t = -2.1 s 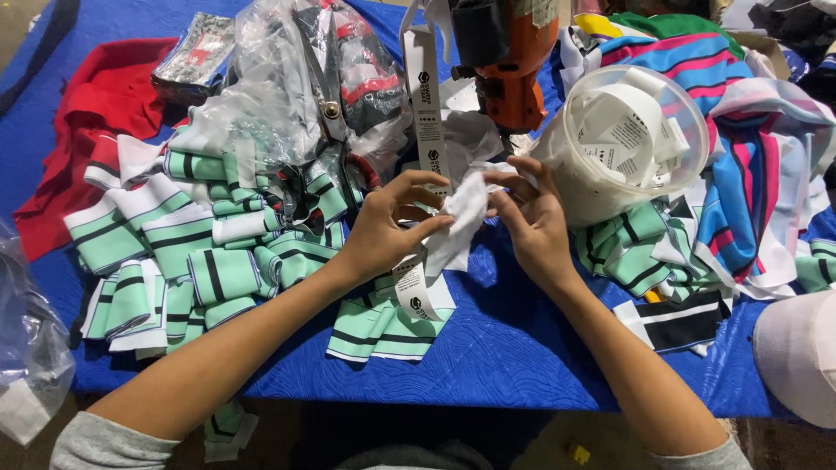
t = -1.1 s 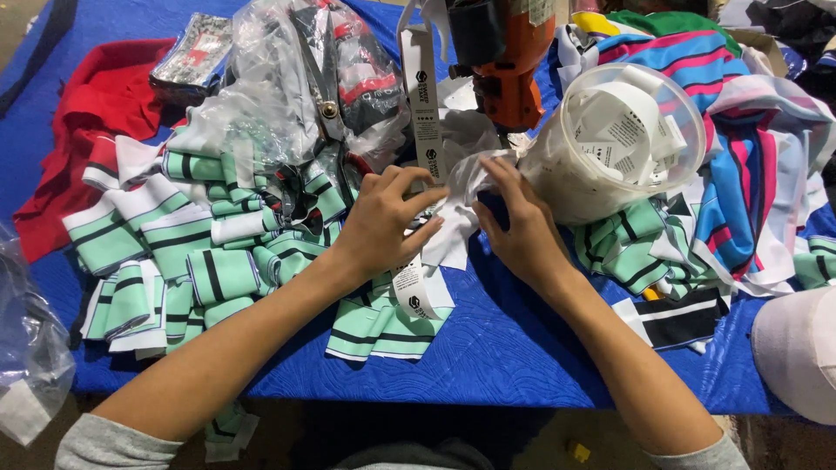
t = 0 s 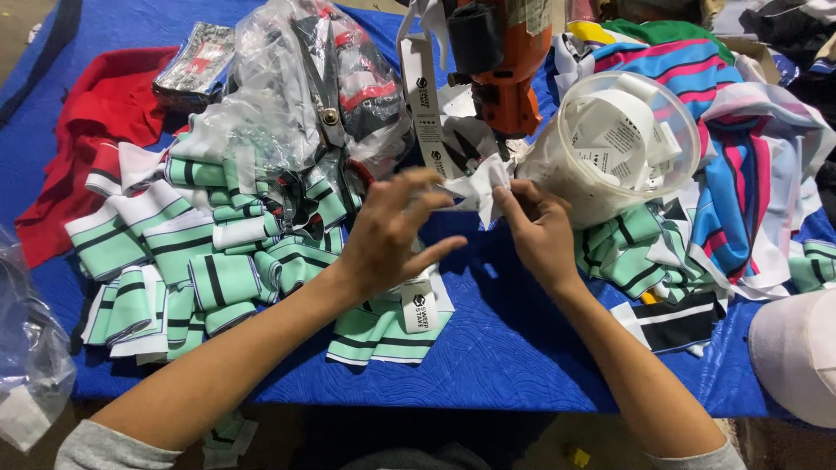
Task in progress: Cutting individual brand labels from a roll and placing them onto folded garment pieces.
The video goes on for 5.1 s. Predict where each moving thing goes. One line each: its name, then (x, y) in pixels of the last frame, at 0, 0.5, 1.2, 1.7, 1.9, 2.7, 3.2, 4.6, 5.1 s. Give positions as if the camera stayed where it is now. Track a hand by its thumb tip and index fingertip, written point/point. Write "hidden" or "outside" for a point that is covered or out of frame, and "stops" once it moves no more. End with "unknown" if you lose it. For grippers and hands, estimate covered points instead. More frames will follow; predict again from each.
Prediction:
white fabric strip: (481, 187) (482, 186) (461, 211) (465, 214) (470, 222) (474, 225) (467, 220) (460, 238) (473, 216)
small black and red thread snips: hidden hidden (419, 205) (409, 196) (414, 202) (426, 229) (432, 228) (449, 203) (429, 211)
left hand: (462, 240)/(451, 204) (419, 215)/(440, 169) (459, 236)/(441, 186) (442, 221)/(436, 190) (443, 224)/(434, 198) (452, 242)/(458, 218) (450, 235)/(458, 222) (432, 208)/(439, 204) (436, 218)/(434, 224)
right hand: (494, 193)/(490, 193) (498, 191)/(492, 185) (471, 219)/(467, 210) (464, 231)/(465, 223) (457, 237)/(460, 231) (460, 225)/(476, 247) (480, 210)/(486, 246) (454, 257)/(458, 210) (509, 203)/(510, 152)

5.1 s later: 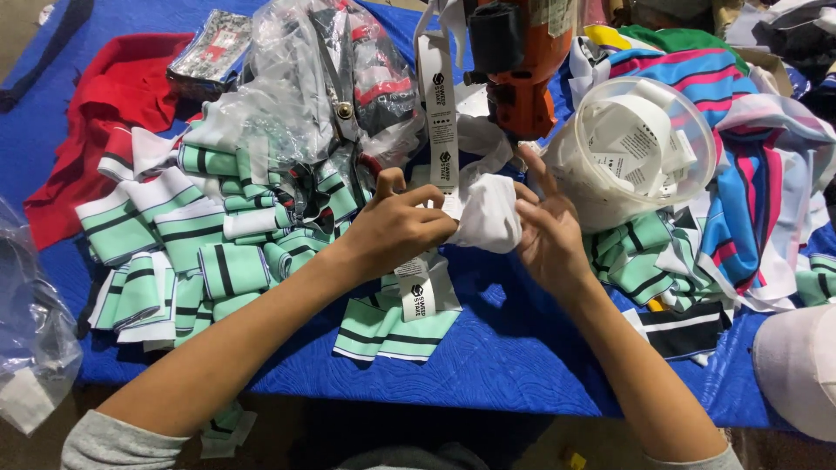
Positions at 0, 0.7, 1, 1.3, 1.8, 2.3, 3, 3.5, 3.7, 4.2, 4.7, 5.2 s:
white fabric strip: (485, 215) (474, 222) (469, 227) (480, 222) (472, 226) (468, 211) (470, 210) (461, 216) (461, 216) (457, 216) (462, 221) (466, 231)
small black and red thread snips: (441, 209) (452, 226) (455, 227) (465, 215) (458, 223) (459, 204) (464, 212) (455, 213) (452, 212) (448, 212) stops
left hand: (447, 217)/(446, 222) (447, 225)/(455, 217) (454, 232)/(460, 216) (451, 217)/(461, 211) (458, 235)/(469, 221) (451, 212)/(461, 200) (471, 230)/(477, 189) (452, 229)/(461, 203) (449, 227)/(457, 207) (460, 237)/(452, 204) (452, 233)/(449, 216) (449, 240)/(451, 221)
right hand: (521, 204)/(524, 153) (498, 207)/(497, 183) (472, 232)/(469, 214) (490, 213)/(487, 217) (475, 223)/(476, 229) (479, 216)/(476, 225) (477, 218)/(475, 219) (475, 217)/(476, 233) (472, 215)/(478, 225) (478, 219)/(469, 227) (466, 226)/(482, 251) (478, 217)/(486, 241)

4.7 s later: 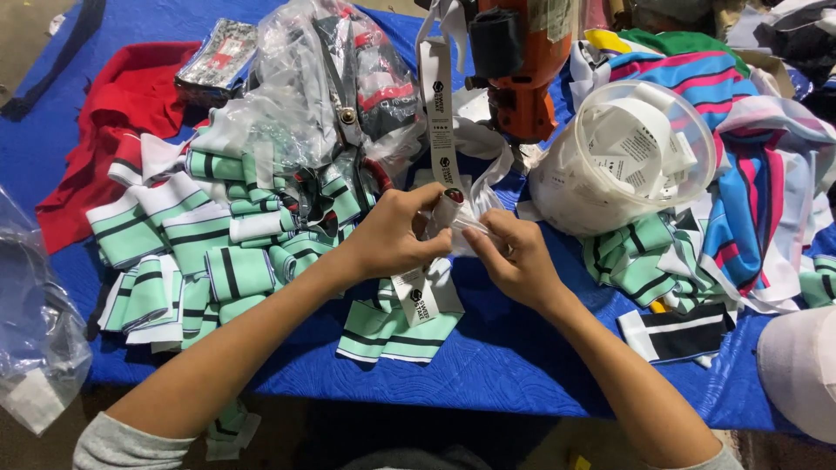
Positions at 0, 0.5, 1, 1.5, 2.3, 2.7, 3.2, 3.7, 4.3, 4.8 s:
white fabric strip: (464, 222) (468, 232) (468, 228) (476, 223) (476, 223) (481, 228) (480, 235) (485, 236) (479, 241) (478, 241)
small black and red thread snips: (444, 210) (446, 216) (442, 210) (439, 195) (441, 200) (445, 203) (454, 200) (460, 200) (460, 210) (460, 211)
left hand: (454, 234)/(451, 217) (451, 241)/(453, 222) (444, 237)/(452, 205) (454, 218)/(450, 201) (449, 218)/(456, 206) (455, 226)/(454, 222) (454, 228)/(466, 209) (448, 208)/(481, 190) (470, 232)/(476, 214) (469, 234)/(477, 214)
right hand: (468, 227)/(484, 252) (480, 218)/(488, 242) (490, 210)/(478, 201) (511, 207)/(491, 230) (508, 202)/(486, 208) (516, 203)/(492, 208) (493, 220)/(473, 203) (503, 215)/(479, 201) (497, 217)/(474, 206) (495, 213)/(473, 201)

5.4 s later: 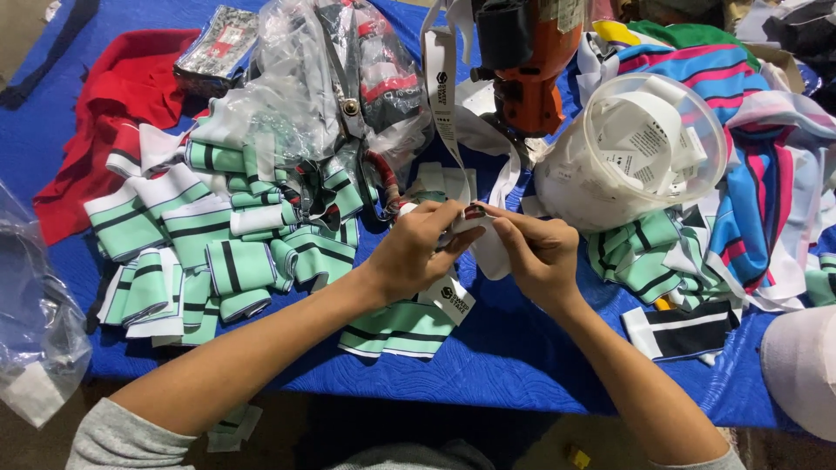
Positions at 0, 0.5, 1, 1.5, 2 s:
white fabric strip: (487, 243) (491, 247) (490, 247) (474, 226) (480, 221)
small black and red thread snips: (465, 218) (477, 223) (481, 224) (461, 208) (469, 206)
left hand: (476, 236)/(474, 223) (487, 241)/(493, 224) (471, 233)/(497, 236) (473, 228)/(469, 215) (468, 223)/(477, 211)
right hand: (498, 221)/(484, 207) (493, 221)/(487, 211) (492, 214)/(487, 207) (486, 221)/(479, 209) (472, 227)/(476, 215)

